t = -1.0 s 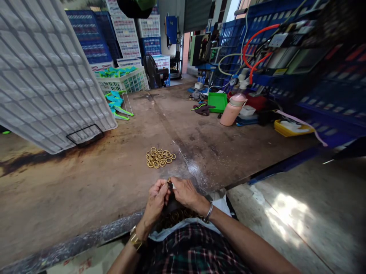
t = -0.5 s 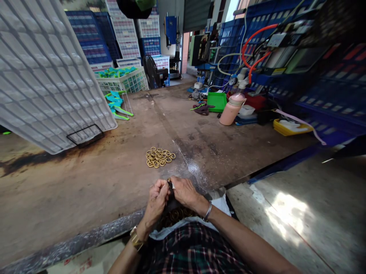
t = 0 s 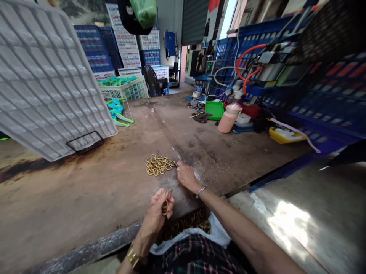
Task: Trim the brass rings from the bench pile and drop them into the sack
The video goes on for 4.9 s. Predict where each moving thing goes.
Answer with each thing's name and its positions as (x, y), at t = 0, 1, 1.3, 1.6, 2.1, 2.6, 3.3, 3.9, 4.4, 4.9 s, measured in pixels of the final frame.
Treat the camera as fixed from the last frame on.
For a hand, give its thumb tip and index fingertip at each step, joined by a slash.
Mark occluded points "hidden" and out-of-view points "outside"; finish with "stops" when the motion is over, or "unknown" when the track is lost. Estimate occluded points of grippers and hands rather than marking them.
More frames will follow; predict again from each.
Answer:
small trimming knife: (177, 167) (170, 187) (171, 184) (172, 183) (172, 186) (171, 191) (168, 195) (172, 167) (176, 176) (173, 183)
handful of brass rings: (165, 207) (161, 205) (161, 205) (161, 208) stops
brass ring: (174, 165) (168, 169) (168, 169) (168, 169) (168, 169) (168, 169) (168, 169) (168, 169) (167, 180) (166, 195)
brass ring: (170, 191) (162, 190) (162, 191) (163, 192) (164, 193) (164, 192) (164, 193) (168, 162) stops
left hand: (168, 192)/(169, 200) (162, 189)/(163, 196) (164, 190)/(165, 197) (164, 191)/(167, 196) (165, 192)/(167, 198) (163, 192)/(165, 198) (163, 192)/(165, 200) (162, 195)/(162, 200) (161, 192)/(161, 197) (166, 195)/(169, 195)
right hand: (179, 170)/(177, 168) (165, 186)/(163, 190) (166, 185)/(168, 193) (165, 186)/(167, 192) (166, 189)/(167, 194) (171, 192)/(169, 195) (170, 196)/(168, 195) (170, 169)/(171, 166) (169, 177)/(169, 180) (168, 192)/(169, 194)

